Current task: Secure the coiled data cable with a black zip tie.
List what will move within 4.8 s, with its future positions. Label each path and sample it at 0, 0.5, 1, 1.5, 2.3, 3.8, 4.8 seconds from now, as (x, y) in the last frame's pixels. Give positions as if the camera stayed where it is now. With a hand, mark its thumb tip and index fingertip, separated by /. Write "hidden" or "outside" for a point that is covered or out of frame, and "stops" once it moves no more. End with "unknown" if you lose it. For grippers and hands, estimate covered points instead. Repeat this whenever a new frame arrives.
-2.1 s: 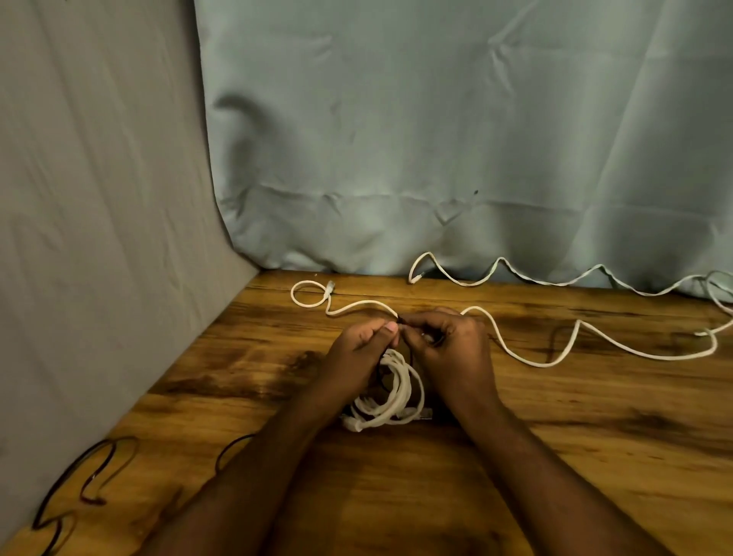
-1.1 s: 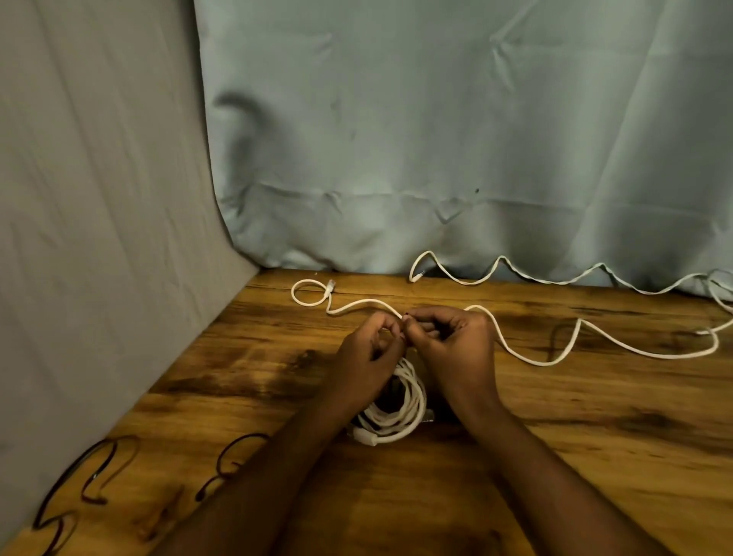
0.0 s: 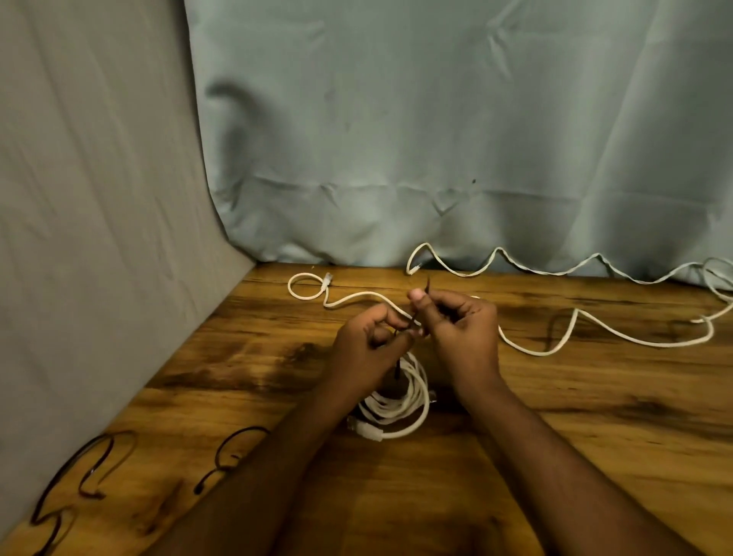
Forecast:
coiled white data cable: (397, 398) (400, 392) (413, 390) (391, 353) (379, 345) (413, 370) (439, 368)
black zip tie: (413, 318) (425, 305) (451, 290) (382, 282) (386, 311) (409, 287) (444, 302)
left hand: (416, 328)/(407, 329) (426, 339)/(416, 325) (432, 327)/(421, 342) (397, 315)/(386, 304) (380, 341)/(385, 322) (405, 320)/(410, 315) (441, 342)/(451, 315)
right hand: (417, 294)/(411, 300) (422, 288)/(426, 294) (451, 274)/(449, 288) (387, 329)/(380, 310) (374, 337)/(384, 299) (405, 303)/(410, 310) (435, 289)/(438, 306)

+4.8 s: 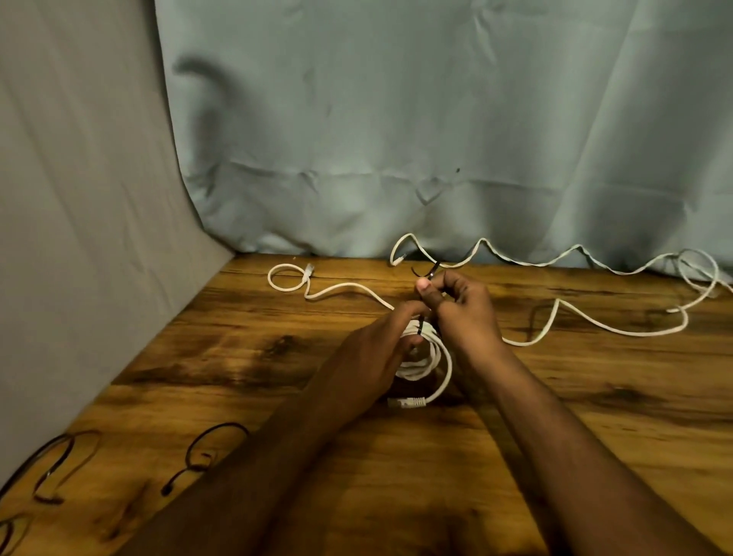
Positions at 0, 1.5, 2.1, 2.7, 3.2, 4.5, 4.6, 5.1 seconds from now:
coiled white data cable: (420, 360) (367, 337) (367, 327) (391, 338) (405, 346) (379, 344) stops
black zip tie: (426, 292) (375, 285) (370, 302) (387, 309) (406, 304) (379, 293) (378, 297) (373, 313)
left hand: (423, 333)/(433, 305) (359, 305)/(372, 302) (362, 308)/(368, 295) (391, 314)/(397, 301) (403, 318)/(399, 297) (370, 311)/(383, 309) (368, 311)/(385, 311) (372, 317)/(385, 310)
right hand: (417, 280)/(421, 297) (369, 335)/(374, 330) (371, 337)/(370, 326) (401, 297)/(380, 313) (407, 294)/(405, 301) (375, 321)/(375, 312) (375, 327)/(376, 316) (370, 337)/(367, 328)

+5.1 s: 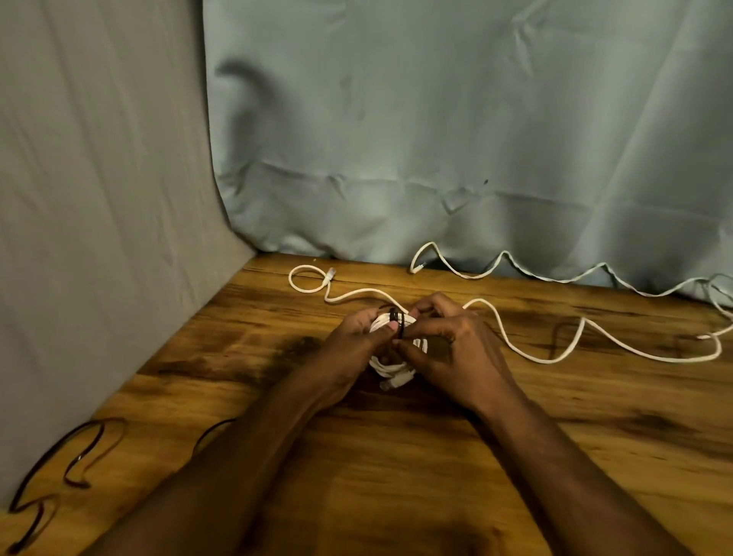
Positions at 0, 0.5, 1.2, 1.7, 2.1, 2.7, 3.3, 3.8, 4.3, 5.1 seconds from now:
coiled white data cable: (395, 351) (415, 350) (425, 355) (421, 355) (403, 349) (396, 352) (411, 344) (420, 348) (417, 353) (413, 355)
black zip tie: (397, 320) (413, 320) (426, 325) (430, 312) (410, 303) (398, 317) (411, 315) (421, 319) (426, 310) (417, 324)
left hand: (394, 324)/(408, 318) (414, 322)/(420, 314) (428, 329)/(436, 312) (421, 319)/(426, 320) (395, 307)/(405, 310) (404, 321)/(411, 323) (412, 320)/(418, 307) (426, 325)/(430, 312) (422, 317)/(427, 323) (414, 328)/(419, 326)
right hand: (394, 344)/(390, 335) (432, 297)/(412, 322) (424, 313)/(442, 296) (432, 304)/(476, 274) (409, 310)/(430, 271) (390, 336)/(407, 292) (420, 312)/(400, 324) (421, 313)/(417, 313) (431, 299)/(431, 292) (431, 321)/(423, 314)

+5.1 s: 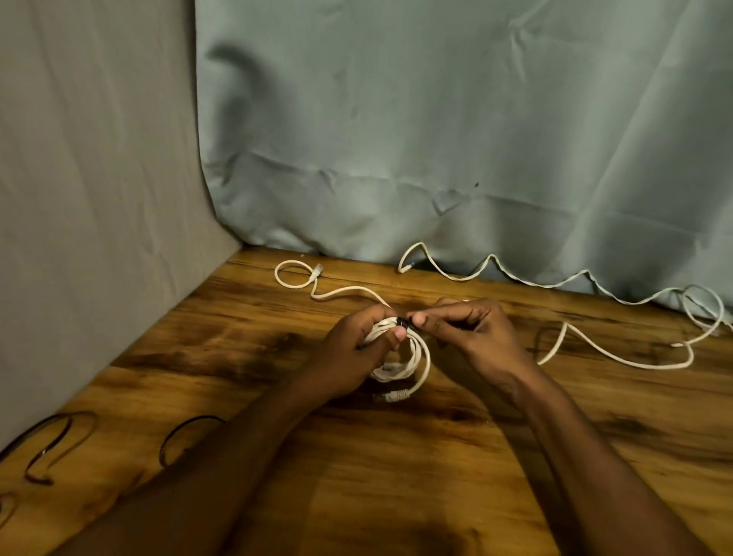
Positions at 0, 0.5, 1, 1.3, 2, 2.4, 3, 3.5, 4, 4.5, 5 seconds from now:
coiled white data cable: (399, 354) (399, 358) (404, 359) (404, 360) (406, 362) (406, 365) (407, 363) (388, 340) (389, 336) (392, 335) (387, 329)
black zip tie: (403, 323) (404, 324) (410, 328) (409, 328) (410, 330) (413, 335) (411, 333) (401, 316) (399, 321) (397, 317) (396, 312)
left hand: (400, 327)/(405, 326) (402, 330)/(409, 325) (407, 332)/(412, 326) (410, 332)/(411, 328) (413, 333)/(414, 327) (415, 339)/(418, 332) (416, 339)/(411, 320) (407, 325)/(393, 306) (403, 336)/(412, 312) (399, 344)/(413, 307) (391, 334)/(405, 305)
right hand: (418, 321)/(410, 314) (412, 336)/(409, 319) (423, 328)/(417, 339) (421, 331)/(418, 336) (423, 336)/(418, 326) (421, 337)/(430, 303) (424, 332)/(418, 334) (407, 318)/(409, 312) (403, 325)/(399, 324) (404, 318)/(410, 320) (395, 312)/(402, 319)

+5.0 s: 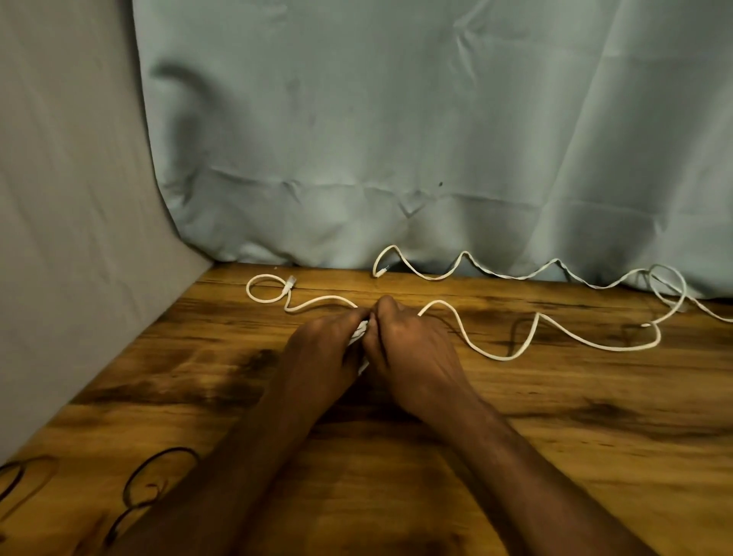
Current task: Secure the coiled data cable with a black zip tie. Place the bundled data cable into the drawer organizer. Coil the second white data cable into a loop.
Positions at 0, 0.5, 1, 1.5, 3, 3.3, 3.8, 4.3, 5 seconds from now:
coiled white data cable: (360, 337) (358, 343) (347, 329) (371, 317) (668, 418) outside hidden hidden hidden
black zip tie: (366, 320) (365, 315) (337, 297) (371, 292) (669, 366) outside hidden hidden hidden
left hand: (364, 342)/(376, 311) (369, 335)/(371, 319) (341, 301)/(337, 299) (373, 335)/(355, 294) (594, 422)/(616, 369) outside unknown
right hand: (365, 320)/(373, 326) (364, 321)/(371, 312) (375, 319)/(356, 318) (397, 307)/(382, 310) (697, 421)/(690, 413) unknown

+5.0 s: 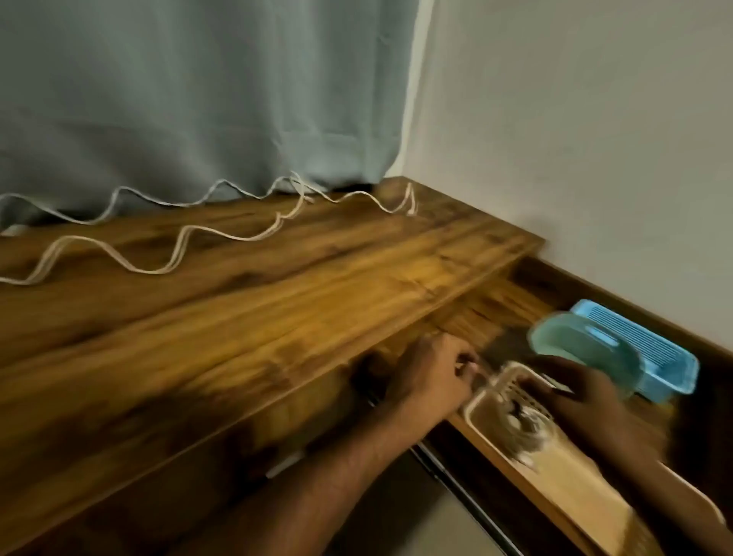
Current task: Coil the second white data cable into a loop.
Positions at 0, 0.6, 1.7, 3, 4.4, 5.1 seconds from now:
long wavy white data cable: (155, 272) (155, 272) (189, 346) (209, 279) (209, 281) (207, 285)
left hand: (479, 364)/(482, 354) outside (4, 384)/(37, 367) outside outside outside
right hand: (523, 383)/(522, 365) (135, 262)/(122, 248) (166, 358)/(154, 353) outside outside outside

